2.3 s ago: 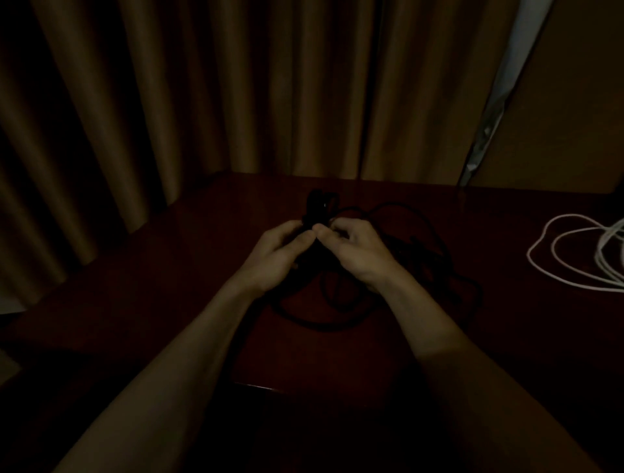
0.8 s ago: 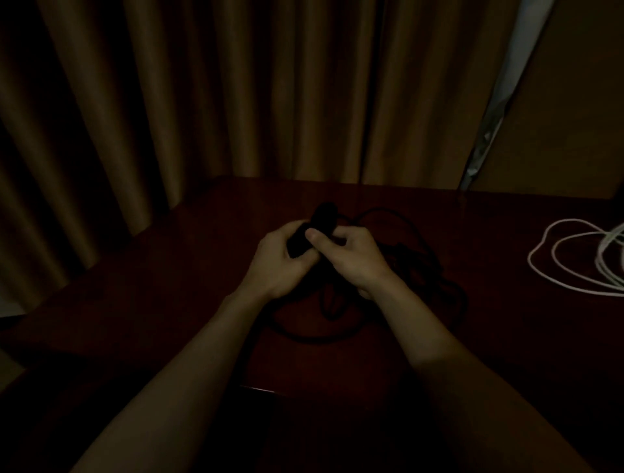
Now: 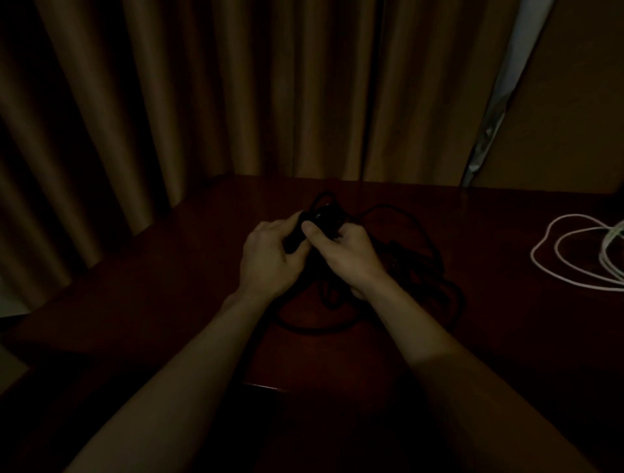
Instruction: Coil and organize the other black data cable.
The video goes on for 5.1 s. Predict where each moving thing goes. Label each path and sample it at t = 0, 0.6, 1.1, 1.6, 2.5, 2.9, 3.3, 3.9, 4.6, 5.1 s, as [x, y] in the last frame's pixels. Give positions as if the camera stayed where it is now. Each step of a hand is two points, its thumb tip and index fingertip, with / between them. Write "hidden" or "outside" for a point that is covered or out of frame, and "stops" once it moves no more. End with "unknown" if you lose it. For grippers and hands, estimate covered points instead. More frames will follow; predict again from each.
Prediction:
left hand: [308, 235]/[303, 210] [314, 233]/[314, 213] [317, 247]/[310, 241] [319, 247]/[308, 238] [310, 238]/[309, 231] [314, 236]/[314, 235] [306, 235]/[305, 227] [314, 240]/[317, 229] [314, 241]/[307, 216] [313, 248]/[324, 234]
right hand: [306, 224]/[302, 226] [319, 224]/[314, 242] [299, 233]/[308, 243] [302, 240]/[305, 232] [314, 249]/[320, 237] [332, 252]/[326, 248] [310, 243]/[316, 255] [316, 230]/[308, 243] [306, 224]/[302, 243] [310, 236]/[313, 245]

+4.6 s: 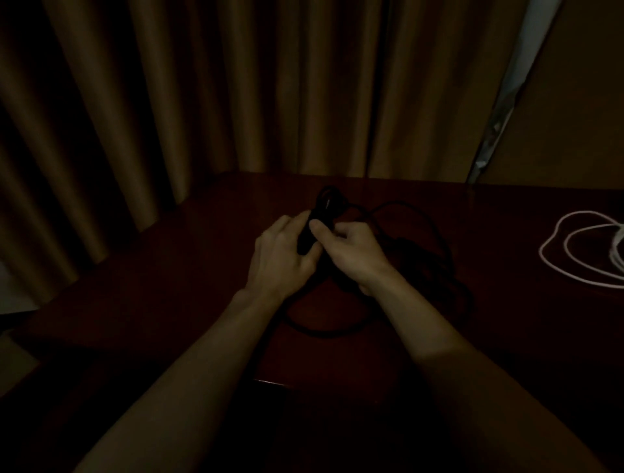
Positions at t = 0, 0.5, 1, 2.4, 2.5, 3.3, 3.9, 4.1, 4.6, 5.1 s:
black data cable: [321, 215] [318, 220] [317, 219] [342, 208] [344, 205] [354, 210] [343, 209] [334, 207] stops
left hand: [320, 238]/[313, 213] [319, 244]/[330, 231] [315, 233]/[317, 210] [346, 218]/[348, 215] [343, 216]/[346, 215] [345, 225]/[351, 207] [349, 225]/[356, 215] [337, 215]/[334, 203] [335, 218]/[331, 203] [345, 223]/[331, 212]
right hand: [312, 221]/[308, 239] [316, 233]/[318, 242] [305, 229]/[321, 238] [340, 215]/[330, 229] [340, 213]/[334, 227] [349, 214]/[340, 220] [344, 210]/[356, 235] [354, 210]/[349, 212] [352, 216]/[349, 225] [339, 199]/[347, 230]

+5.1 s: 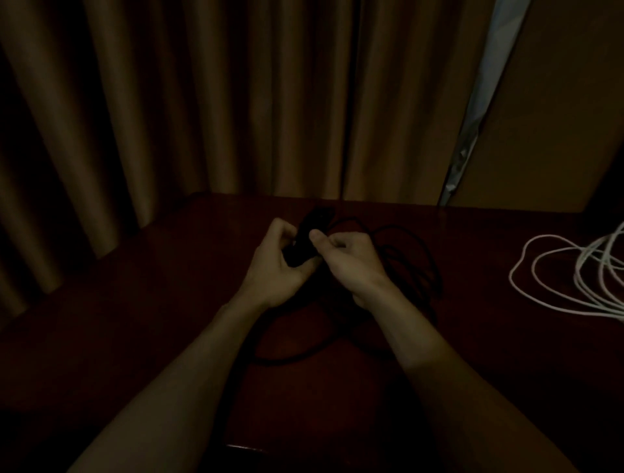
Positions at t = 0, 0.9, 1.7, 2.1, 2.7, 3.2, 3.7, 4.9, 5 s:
black data cable: [305, 239] [292, 235] [302, 234] [307, 238] [309, 237] [292, 239] [304, 265] [307, 251] [312, 253]
left hand: [316, 252]/[302, 241] [309, 243]/[284, 241] [312, 245]/[312, 227] [315, 249]/[309, 220] [314, 254]/[315, 244] [310, 244]/[282, 229] [316, 272]/[317, 235] [306, 234]/[306, 242] [304, 238]/[305, 248]
right hand: [310, 228]/[319, 259] [305, 231]/[303, 231] [308, 231]/[319, 238] [311, 231]/[309, 249] [314, 245]/[316, 258] [304, 272]/[309, 231] [320, 271]/[309, 244] [320, 231]/[318, 256] [317, 233]/[323, 263]

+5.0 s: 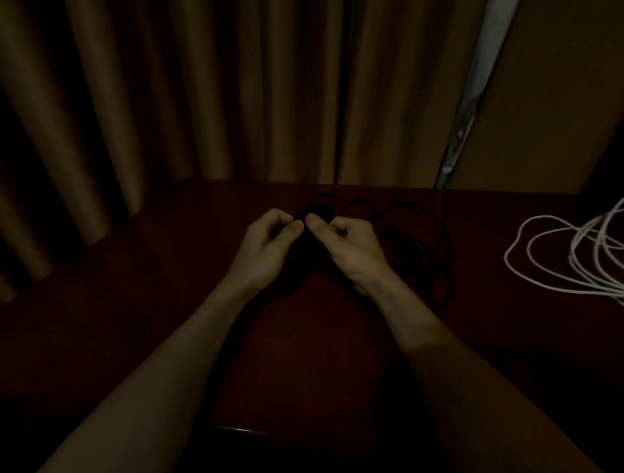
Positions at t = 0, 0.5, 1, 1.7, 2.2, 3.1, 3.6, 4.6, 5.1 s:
black data cable: [305, 237] [298, 229] [293, 238] [298, 231] [296, 244] [303, 240] [300, 245] [292, 237] [305, 242]
left hand: [296, 221]/[297, 231] [310, 233]/[306, 224] [294, 210]/[317, 225] [311, 238]/[313, 222] [299, 221]/[307, 228] [300, 231]/[302, 235] [296, 223]/[300, 234] [291, 212]/[314, 230] [300, 226]/[296, 222]
right hand: [309, 216]/[316, 246] [307, 225]/[318, 248] [303, 219]/[311, 243] [309, 231]/[308, 249] [312, 223]/[304, 243] [314, 232]/[317, 246] [312, 223]/[309, 244] [311, 221]/[312, 242] [309, 217]/[318, 246]

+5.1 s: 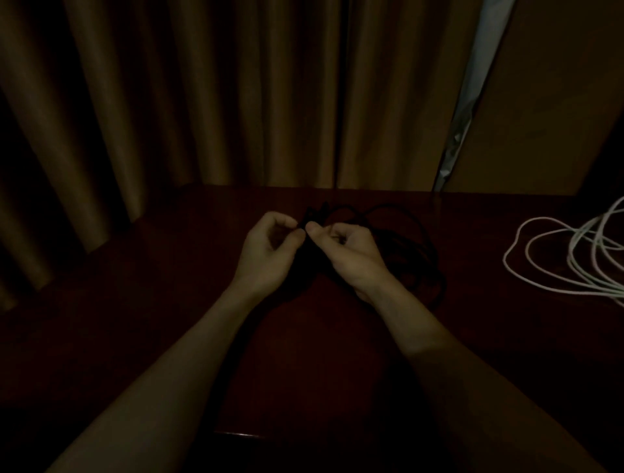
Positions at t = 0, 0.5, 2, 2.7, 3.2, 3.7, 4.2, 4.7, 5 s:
left hand: [300, 230]/[296, 227] [308, 236]/[307, 239] [301, 221]/[320, 234] [323, 249]/[311, 236] [307, 235]/[308, 241] [319, 246]/[316, 232] [303, 224]/[314, 234] [311, 243]/[308, 224] [323, 251]/[312, 227]
right hand: [309, 221]/[318, 250] [312, 230]/[320, 250] [314, 216]/[310, 235] [312, 225]/[323, 241] [314, 230]/[318, 247] [310, 230]/[332, 248] [310, 226]/[310, 238] [310, 231]/[311, 245] [308, 231]/[313, 245]

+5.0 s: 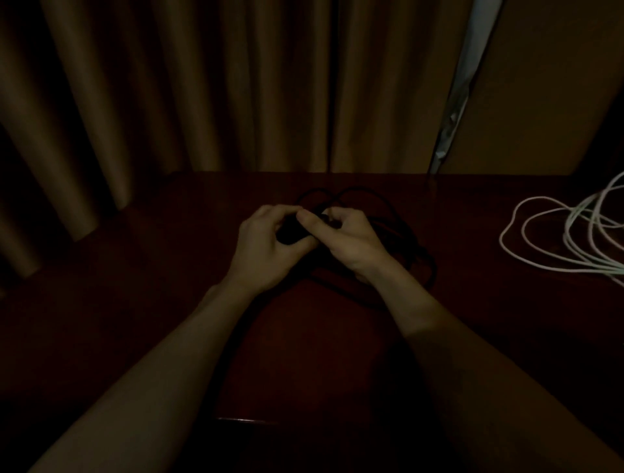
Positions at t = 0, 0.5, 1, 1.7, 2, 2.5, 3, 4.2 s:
black data cable: [294, 231] [296, 240] [304, 239] [282, 240] [287, 241] [294, 230] [288, 237] [291, 237]
left hand: [316, 234]/[304, 210] [294, 207]/[300, 208] [295, 216]/[296, 202] [288, 209]/[296, 221] [290, 204]/[310, 213] [311, 242]/[309, 217] [299, 217]/[302, 215] [298, 218]/[290, 200]
right hand: [300, 214]/[305, 229] [304, 212]/[310, 237] [305, 216]/[307, 233] [302, 220]/[301, 228] [304, 217]/[294, 218] [299, 212]/[322, 229] [307, 214]/[303, 220] [307, 215]/[302, 224]

